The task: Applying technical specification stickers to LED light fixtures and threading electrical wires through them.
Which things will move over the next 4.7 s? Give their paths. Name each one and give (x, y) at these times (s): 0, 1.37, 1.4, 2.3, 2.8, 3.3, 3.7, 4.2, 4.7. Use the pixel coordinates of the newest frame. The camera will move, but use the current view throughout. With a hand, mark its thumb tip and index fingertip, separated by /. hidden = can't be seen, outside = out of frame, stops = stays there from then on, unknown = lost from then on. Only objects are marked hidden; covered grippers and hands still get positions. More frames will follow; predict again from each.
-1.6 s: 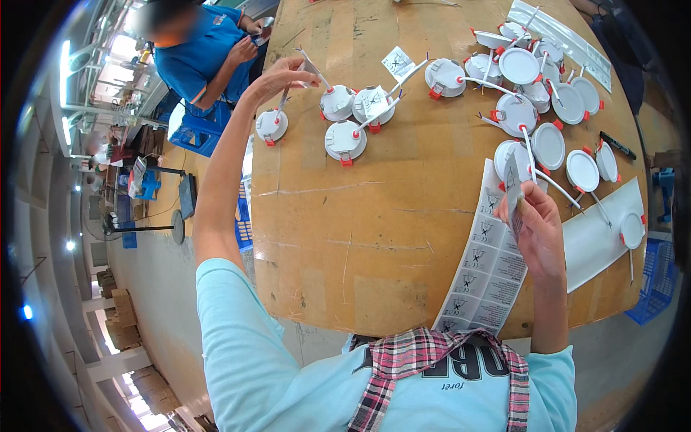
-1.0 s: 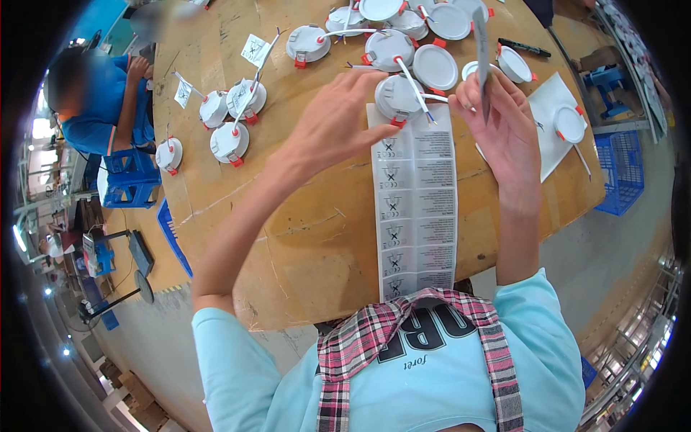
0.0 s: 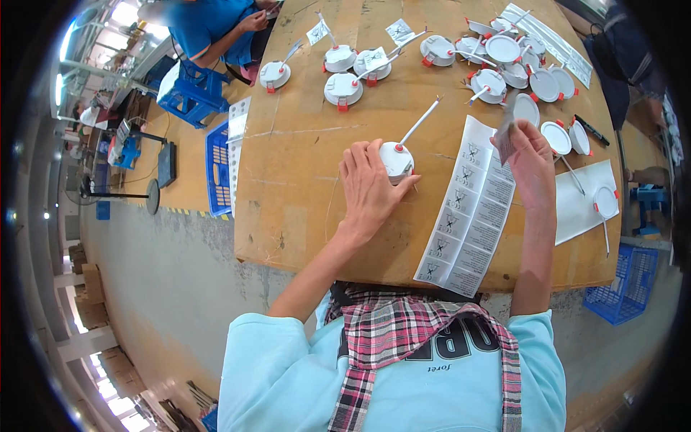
round white LED downlight with red clips: (394, 161) (408, 184) stops
silver specification sticker: (504, 134) (432, 126) (433, 125) (412, 143) stops
left hand: (412, 180)/(382, 142) (403, 121)/(404, 115) (401, 124)/(401, 116) (405, 136)/(400, 138) (409, 127)/(403, 131) stops
right hand: (514, 129)/(505, 120) (444, 131)/(442, 120) (446, 130)/(443, 120) (428, 140)/(426, 126) (430, 136)/(428, 130) stops

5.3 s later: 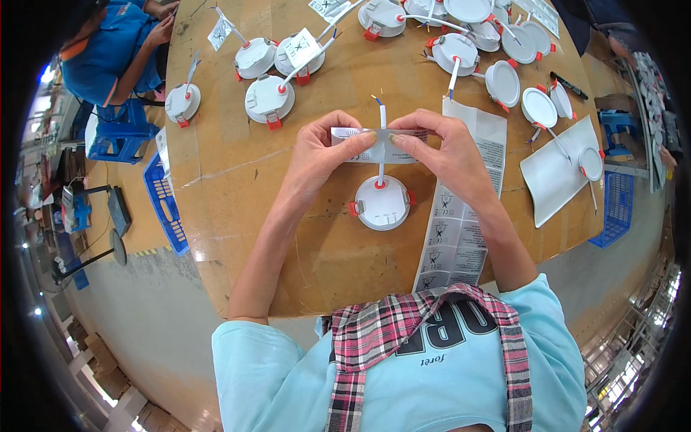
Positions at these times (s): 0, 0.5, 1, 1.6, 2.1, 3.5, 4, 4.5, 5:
round white LED downlight with red clips: (382, 202) (382, 202) (382, 202) (382, 202) (382, 202) (392, 208) (395, 205) stops
left hand: (369, 138)/(360, 137) (373, 138)/(362, 136) (375, 139)/(364, 134) (382, 143)/(369, 138) (385, 141)/(374, 135) (392, 194)/(383, 184) (392, 187)/(386, 181) (332, 112)/(344, 85) (399, 139)/(433, 115)
right hand: (398, 141)/(394, 132) (398, 142)/(393, 132) (401, 143)/(394, 135) (396, 139)/(390, 133) (398, 140)/(395, 137) (394, 153)/(399, 140) (397, 131)/(413, 125) (394, 141)/(399, 125) (392, 162)/(396, 141)

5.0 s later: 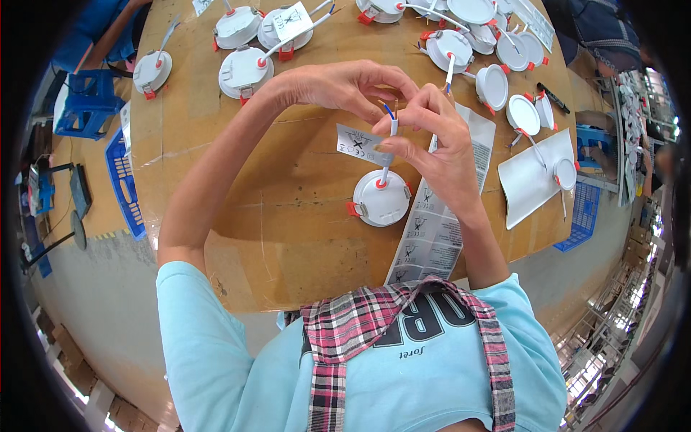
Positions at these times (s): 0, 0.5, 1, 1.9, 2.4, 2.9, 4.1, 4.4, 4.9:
round white LED downlight with red clips: (382, 198) (383, 195) (379, 191) (378, 185) (382, 184) (383, 184) (373, 185) stops
silver specification sticker: (364, 145) (372, 143) (376, 133) (377, 122) (377, 125) (374, 127) (373, 120) (374, 120) (366, 115)
left hand: (384, 129)/(422, 108) (375, 125)/(377, 119) (370, 113)/(369, 107) (367, 111)/(378, 94) (358, 116)/(376, 92) (353, 102)/(373, 81) (327, 78)/(341, 79) (363, 119)/(365, 116) (355, 111)/(354, 114)
right hand: (377, 151)/(383, 130) (392, 144)/(396, 131) (398, 132)/(408, 123) (402, 117)/(408, 112) (402, 115)/(399, 112) (399, 118)/(397, 114) (386, 129)/(390, 106) (389, 123)/(391, 105) (383, 125)/(382, 127)

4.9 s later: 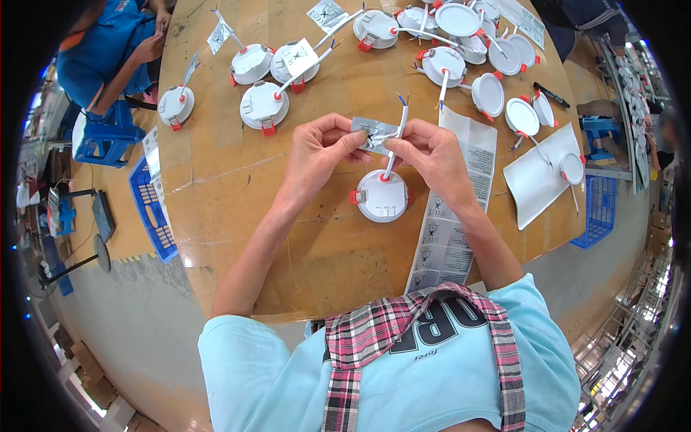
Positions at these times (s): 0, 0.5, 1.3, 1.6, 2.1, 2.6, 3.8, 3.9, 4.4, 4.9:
round white LED downlight with red clips: (382, 195) (380, 191) (295, 145) stops
round white LED downlight with red clips: (444, 66) (444, 66) (444, 66) (444, 66) (449, 69) (389, 125) (402, 164) stops
silver specification sticker: (374, 136) (366, 126) (271, 92) stops
long sheet of silver stickers: (453, 205) (453, 205) (453, 205) (453, 205) (453, 205) (453, 205) (453, 205) (454, 232) (464, 226) (459, 223)
left hand: (363, 133)/(363, 136) (353, 177)/(326, 133) (416, 163)/(400, 130) (437, 142)/(417, 113) (435, 83)/(430, 66) (368, 52)/(386, 65) (426, 161)/(411, 117) (425, 160)/(413, 123) (437, 140)/(443, 153) (435, 143)/(435, 157)
right hand: (389, 144)/(389, 145) (384, 145)/(382, 133) (484, 136)/(478, 124) (465, 143)/(462, 136) (456, 145)/(454, 142) (451, 148)/(450, 145) (448, 169)/(450, 159) (454, 164)/(457, 152) (453, 174)/(463, 160) (450, 176)/(459, 163)

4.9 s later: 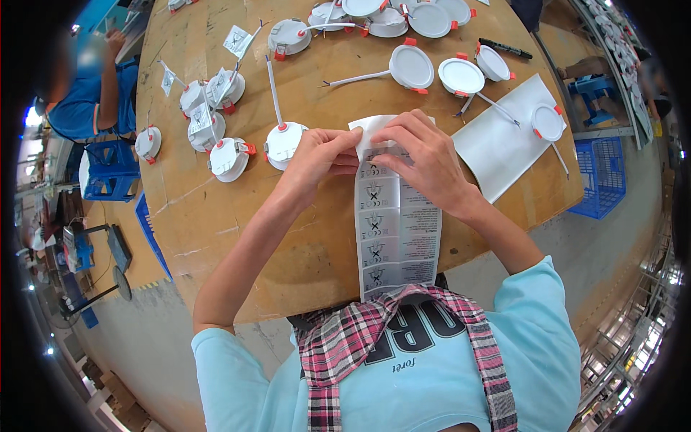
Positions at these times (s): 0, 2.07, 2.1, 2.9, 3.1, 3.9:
silver specification sticker: (393, 165) (370, 217) (357, 231) (268, 185) (300, 144) (256, 148)
left hand: (357, 130)/(368, 145) (383, 192)/(355, 150) (376, 184)/(349, 146) (327, 163)/(326, 153) (317, 158)/(298, 139) (241, 118)/(287, 109)
right hand: (380, 160)/(383, 144) (372, 139)/(367, 126) (362, 149)/(356, 136) (346, 148)/(344, 132) (356, 126)/(359, 116) (322, 123)/(317, 112)

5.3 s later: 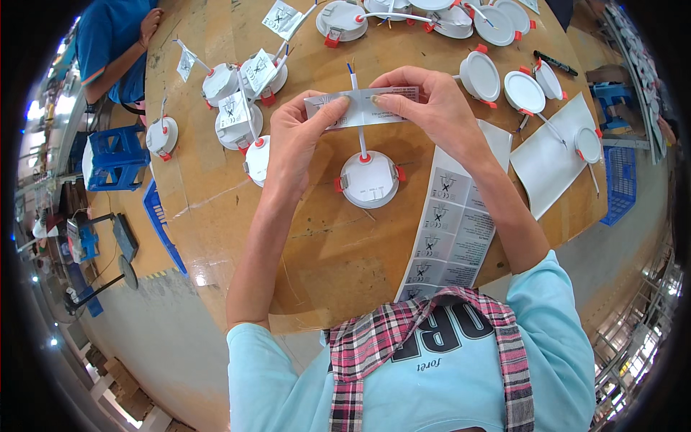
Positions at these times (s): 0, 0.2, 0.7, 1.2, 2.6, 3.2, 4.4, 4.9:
round white LED downlight with red clips: (369, 179) (369, 179) (369, 179) (369, 179) (369, 179) (366, 183) (372, 186) (384, 187)
silver specification sticker: (362, 108) (361, 108) (361, 107) (360, 106) (369, 116) (374, 110) stops
left hand: (341, 101)/(340, 102) (340, 102)/(339, 103) (338, 102)/(340, 101) (345, 106)/(344, 100) (362, 116)/(362, 109) (367, 161)/(342, 126) (367, 150)/(369, 154) (383, 157)/(374, 155)
right hand: (380, 100)/(377, 92) (381, 101)/(376, 91) (379, 100)/(376, 90) (379, 103)/(376, 88) (375, 106)/(378, 106) (380, 103)/(386, 101) (389, 80)/(383, 96) (379, 98)/(387, 86)

